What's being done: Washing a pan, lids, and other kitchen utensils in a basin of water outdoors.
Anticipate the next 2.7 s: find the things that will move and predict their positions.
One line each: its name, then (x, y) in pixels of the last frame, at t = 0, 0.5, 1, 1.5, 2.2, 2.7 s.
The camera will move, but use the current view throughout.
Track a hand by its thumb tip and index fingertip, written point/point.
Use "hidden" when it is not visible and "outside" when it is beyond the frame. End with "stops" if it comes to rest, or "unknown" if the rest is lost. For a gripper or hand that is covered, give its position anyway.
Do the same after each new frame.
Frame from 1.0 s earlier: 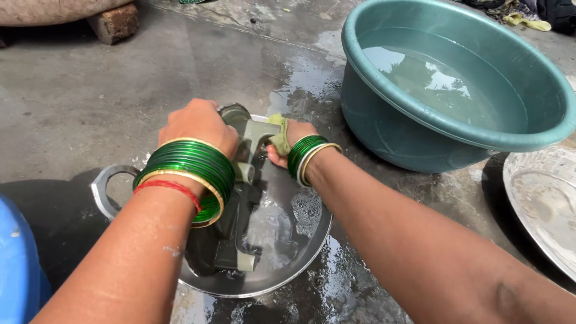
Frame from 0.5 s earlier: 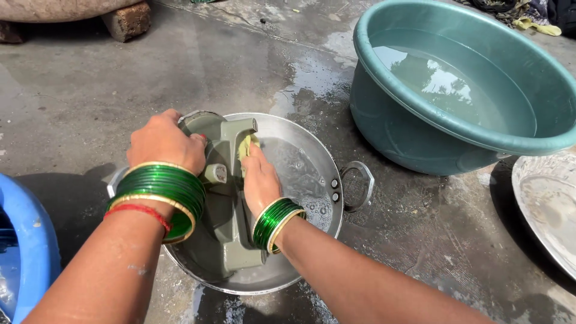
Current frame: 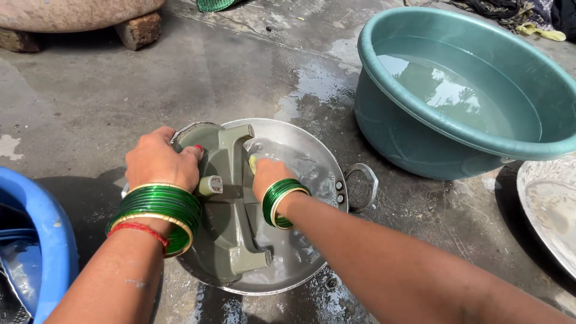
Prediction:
round steel rolling board with grey-green legged base: (219, 200) (200, 192) (200, 200) (184, 122) outside outside
yellow-green scrubbing cloth: (253, 164) (249, 189) (263, 210) (275, 228) (275, 228) hidden
left hand: (196, 151)/(174, 134) (165, 160)/(140, 151) (169, 165)/(153, 164) (156, 56)/(135, 43) outside outside
right hand: (261, 173)/(257, 167) (250, 210)/(249, 188) (266, 219)/(269, 204) (255, 143)/(245, 146) outside outside

